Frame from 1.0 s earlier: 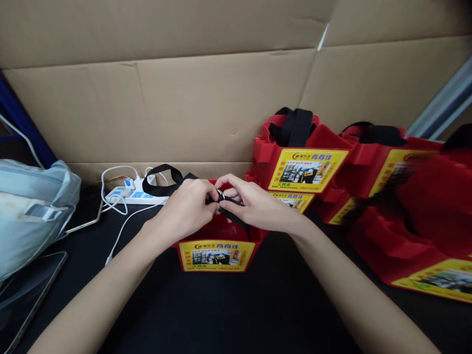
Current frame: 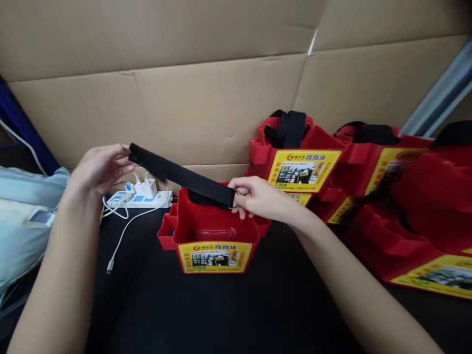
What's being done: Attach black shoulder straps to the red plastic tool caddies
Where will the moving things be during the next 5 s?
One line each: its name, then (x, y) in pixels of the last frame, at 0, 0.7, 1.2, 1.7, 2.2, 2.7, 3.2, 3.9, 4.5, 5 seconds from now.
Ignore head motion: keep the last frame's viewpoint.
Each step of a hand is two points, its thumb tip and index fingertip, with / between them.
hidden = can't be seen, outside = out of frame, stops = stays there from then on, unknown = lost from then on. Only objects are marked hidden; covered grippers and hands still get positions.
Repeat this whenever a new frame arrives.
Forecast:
black shoulder strap with metal rings: (188, 179) (216, 207) (214, 204) (180, 173) (206, 183) (218, 207) (200, 207) (204, 203) (212, 205) (199, 202)
right hand: (239, 201)/(232, 202) (238, 201)/(220, 193) (215, 202)/(205, 183) (229, 205)/(231, 208) (216, 194)/(211, 192) (228, 202)/(226, 215) (217, 205)/(208, 201) (224, 205)/(221, 212) (217, 208)/(222, 211) (211, 218)/(218, 204)

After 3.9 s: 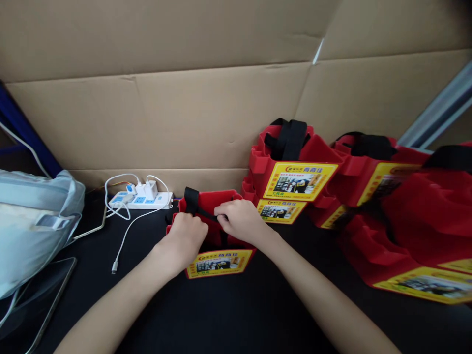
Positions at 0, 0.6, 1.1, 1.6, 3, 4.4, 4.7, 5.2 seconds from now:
red plastic tool caddy: (215, 242) (217, 243) (212, 242) (212, 238) (213, 235) (220, 251) (217, 249) (223, 252)
black shoulder strap with metal rings: (203, 211) (211, 214) (198, 210) (194, 208) hidden (204, 196) (203, 188) (239, 233)
left hand: (192, 236)/(197, 241) (187, 226)/(195, 233) (188, 189)/(188, 183) (195, 190)/(197, 186) (193, 195)/(196, 200) (201, 190)/(199, 194) (198, 183)/(197, 185) (231, 207)/(237, 210)
right hand: (222, 213)/(219, 219) (216, 217)/(221, 219) (210, 229)/(216, 213) (197, 212)/(198, 210) unknown

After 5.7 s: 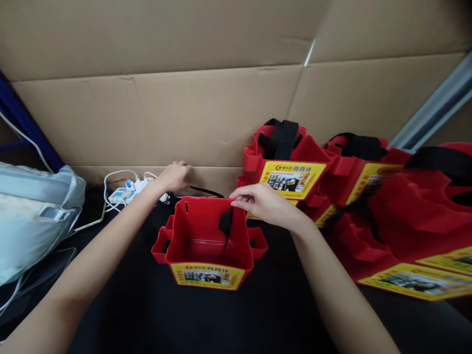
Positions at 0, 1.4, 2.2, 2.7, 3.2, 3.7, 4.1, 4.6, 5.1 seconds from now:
red plastic tool caddy: (209, 242) (216, 245) (187, 193) (188, 191) (177, 193) (184, 177) stops
black shoulder strap with metal rings: (203, 192) (166, 208) hidden hidden hidden (80, 252) stops
red plastic tool caddy: (285, 165) (285, 165) (285, 165) (280, 166) (251, 200) (206, 259) (208, 246) stops
black shoulder strap with metal rings: (280, 139) (280, 139) (280, 139) (280, 139) (280, 139) (280, 139) (220, 201) (210, 197) (242, 199)
left hand: (194, 185)/(202, 173) (150, 217)/(156, 210) (177, 216)/(181, 192) (186, 201)/(189, 192) (169, 190)/(169, 171) (193, 248)/(201, 242) (228, 235)/(218, 219) (206, 181)/(190, 170) (233, 236)/(227, 222)
right hand: (232, 201)/(230, 204) (236, 202)/(234, 205) (205, 167)/(203, 165) (295, 171)/(294, 160) (282, 238)/(268, 229) (215, 247)/(218, 242) (220, 204)/(207, 192) (211, 205)/(215, 170) (240, 169)/(237, 173)

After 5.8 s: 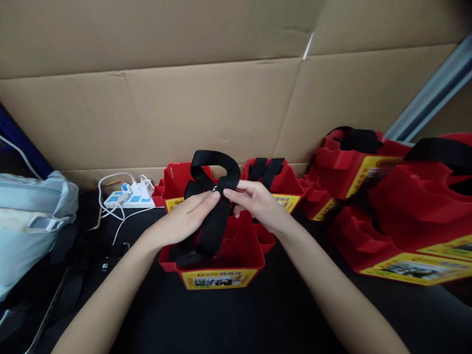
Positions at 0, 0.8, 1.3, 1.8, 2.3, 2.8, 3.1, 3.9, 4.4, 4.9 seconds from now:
black shoulder strap with metal rings: (218, 202) (222, 204) (218, 208) (214, 219) (217, 220) (219, 212) (219, 217) (231, 201) (226, 210) (224, 195)
left hand: (223, 198)/(227, 205) (209, 202)/(220, 192) (207, 201)/(214, 197) (211, 204)/(202, 214) (221, 211)/(214, 215) (216, 205)/(214, 191) (225, 218)/(227, 203) (215, 208)/(202, 210) (221, 221)/(222, 208) (187, 221)/(174, 221)
right hand: (223, 193)/(217, 191) (221, 200)/(218, 193) (236, 211)/(233, 200) (224, 214)/(220, 205) (235, 199)/(234, 204) (236, 201)/(229, 200) (234, 203)/(235, 206) (262, 182)/(266, 178) (222, 226)/(208, 187) (260, 179)/(256, 168)

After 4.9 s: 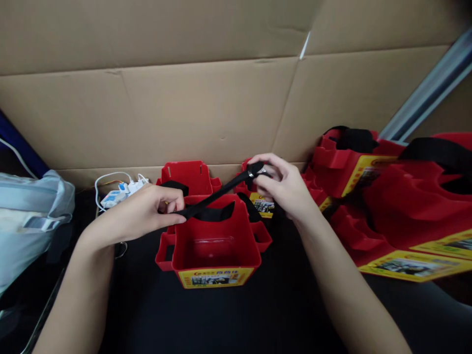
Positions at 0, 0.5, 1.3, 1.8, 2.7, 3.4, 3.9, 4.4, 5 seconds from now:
red plastic tool caddy: (215, 245) (215, 245) (215, 245) (209, 247) (206, 257) (218, 266) (196, 240) (194, 237) (192, 251)
black shoulder strap with metal rings: (221, 194) (212, 210) (200, 214) (224, 221) (235, 244) (224, 243) (225, 273) (293, 215) (238, 228)
left hand: (183, 220)/(170, 219) (208, 205)/(209, 188) (177, 208)/(178, 195) (180, 206)/(187, 202) (189, 200)/(188, 203) (198, 206)/(195, 208) (185, 194)/(184, 195) (176, 193)/(176, 196) (193, 207)/(201, 206)
right hand: (256, 178)/(253, 167) (221, 198)/(229, 215) (213, 221)/(209, 205) (268, 234)/(264, 230) (278, 258)/(275, 252) (206, 229)/(215, 234) (232, 303)/(238, 292) (265, 193)/(254, 198) (228, 205)/(216, 205)

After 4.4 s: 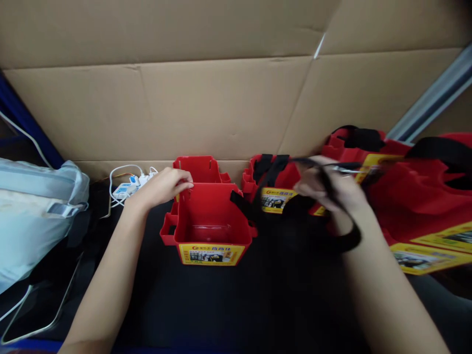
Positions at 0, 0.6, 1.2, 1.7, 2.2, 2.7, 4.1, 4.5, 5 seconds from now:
black shoulder strap with metal rings: (85, 251) (85, 251) (85, 251) (85, 251) (85, 251) (85, 251) (85, 251) (85, 251) (97, 264)
red plastic tool caddy: (211, 224) (210, 236) (206, 238) (208, 238) (212, 240) (212, 240) (197, 156) stops
black shoulder strap with metal rings: (306, 206) (249, 220) (256, 228) (256, 221) (276, 221) (259, 214) (227, 270) (111, 227) (137, 217)
red plastic tool caddy: (273, 185) (273, 185) (273, 185) (273, 185) (273, 185) (273, 185) (273, 185) (273, 185) (272, 196)
left hand: (191, 185)/(190, 188) (209, 198)/(215, 197) (208, 198)/(213, 200) (207, 199)/(212, 200) (206, 213)/(212, 193) (195, 269)/(189, 271) (231, 289)/(230, 220) (127, 220)/(119, 197) (122, 226)/(119, 212)
right hand: (280, 185)/(266, 191) (239, 199)/(227, 198) (241, 205)/(229, 199) (242, 206)/(232, 200) (291, 221)/(288, 208) (268, 221)/(260, 224) (236, 260)/(212, 248) (222, 208)/(216, 187) (287, 207)/(282, 204)

